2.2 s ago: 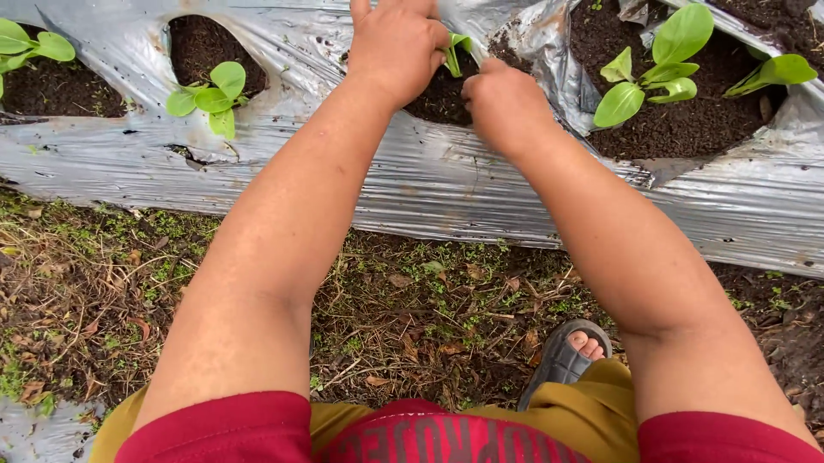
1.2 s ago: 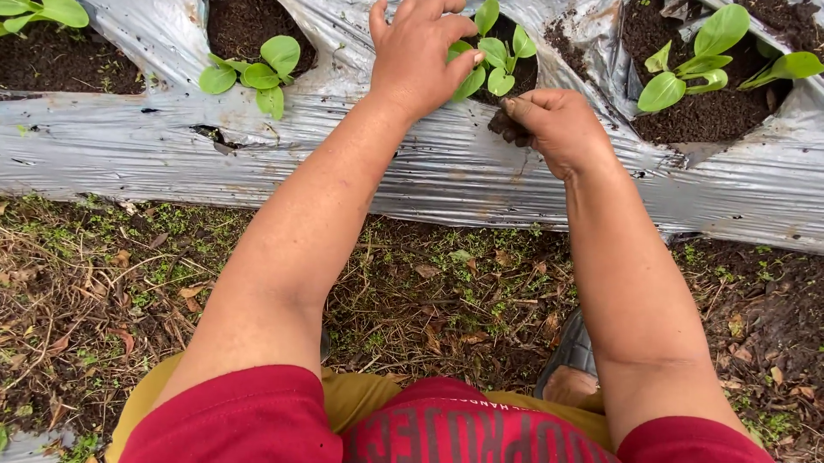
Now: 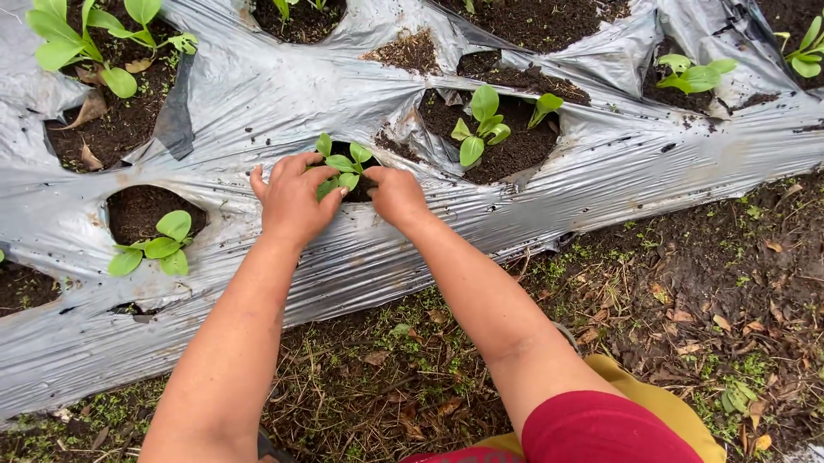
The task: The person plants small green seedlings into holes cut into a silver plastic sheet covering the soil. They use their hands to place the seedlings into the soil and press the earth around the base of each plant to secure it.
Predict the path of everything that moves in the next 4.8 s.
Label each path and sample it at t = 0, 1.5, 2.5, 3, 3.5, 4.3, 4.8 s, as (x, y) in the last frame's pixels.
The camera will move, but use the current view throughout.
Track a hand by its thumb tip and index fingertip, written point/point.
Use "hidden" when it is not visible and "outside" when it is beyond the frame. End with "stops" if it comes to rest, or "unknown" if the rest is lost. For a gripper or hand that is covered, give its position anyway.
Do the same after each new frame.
small green seedling: (344, 167) (345, 169) (340, 153) (341, 152) (358, 155) stops
left hand: (339, 191)/(335, 174) (307, 190)/(316, 169) (310, 183)/(326, 137) (301, 175)/(314, 128) (293, 184)/(300, 135) (341, 214)/(325, 190) (338, 218)/(319, 192)
right hand: (370, 191)/(363, 176) (385, 191)/(372, 172) (331, 198)/(338, 182) (321, 196)/(330, 181) (349, 187)/(342, 176) (347, 195)/(346, 186) (347, 194)/(350, 185)

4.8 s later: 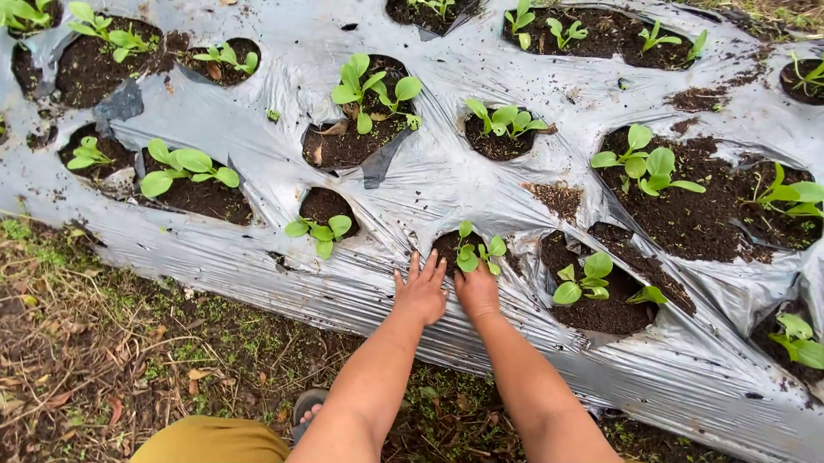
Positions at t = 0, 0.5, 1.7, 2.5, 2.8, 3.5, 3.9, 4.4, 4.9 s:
left hand: (446, 291)/(443, 263) (422, 303)/(437, 269) (440, 295)/(460, 258) (453, 294)/(467, 260) (448, 294)/(466, 261) (450, 292)/(468, 258) (450, 292)/(469, 258) (447, 293)/(464, 258) (440, 293)/(460, 259)

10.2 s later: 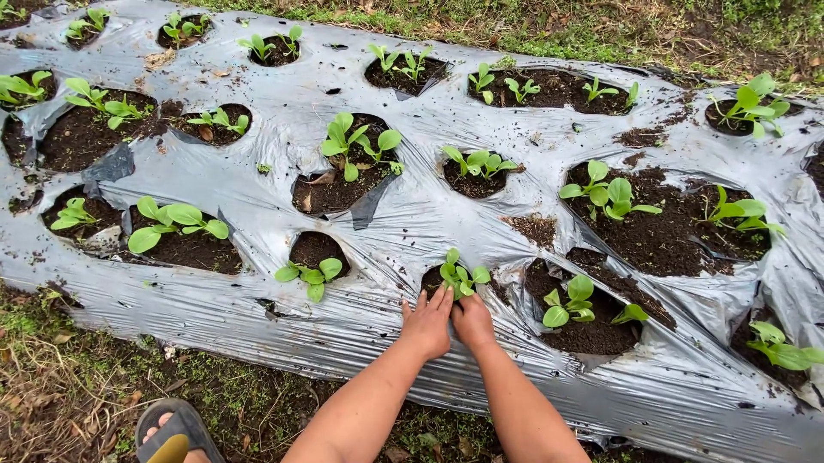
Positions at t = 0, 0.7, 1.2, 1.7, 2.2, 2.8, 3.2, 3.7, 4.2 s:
left hand: (436, 337)/(449, 291) (437, 336)/(447, 288) (440, 334)/(446, 283) (438, 324)/(436, 279) stops

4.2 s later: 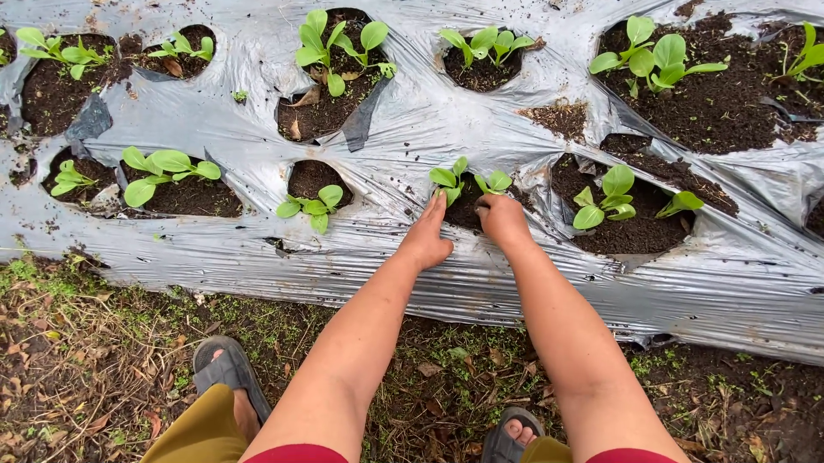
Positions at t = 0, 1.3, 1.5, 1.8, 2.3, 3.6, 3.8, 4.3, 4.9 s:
small green seedling: (466, 181) (464, 218) (453, 223) (463, 218) (462, 182) (462, 191) (459, 185) (459, 186) (466, 184)
left hand: (447, 247)/(443, 195) (493, 260)/(489, 229) (492, 263)/(485, 238) (491, 258)/(491, 232) (451, 201)/(464, 185) (436, 206)/(445, 176) (433, 219)/(441, 180) (429, 220)/(442, 181) (429, 232)/(445, 195)
right hand: (480, 210)/(476, 204) (467, 186)/(466, 176) (445, 191)/(450, 173) (473, 188)/(471, 179) (485, 228)/(489, 220) (474, 225)/(472, 217) (458, 234)/(461, 216) (438, 232)/(434, 217) (475, 221)/(472, 212)

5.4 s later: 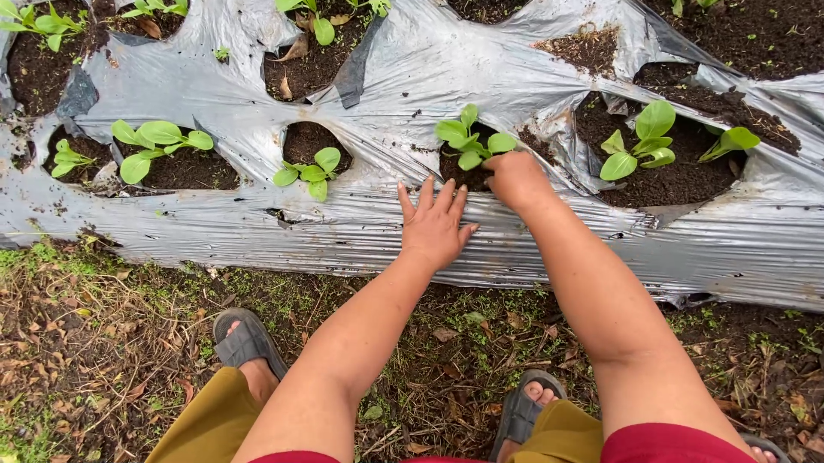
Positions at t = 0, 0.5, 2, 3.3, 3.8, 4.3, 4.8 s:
left hand: (475, 227)/(463, 191) (472, 240)/(461, 196) stops
right hand: (493, 180)/(488, 171) (497, 180)/(495, 173) (473, 184)/(467, 176) (497, 182)/(493, 174) (497, 181)/(496, 176) (492, 181)/(491, 176) (498, 182)/(499, 177)

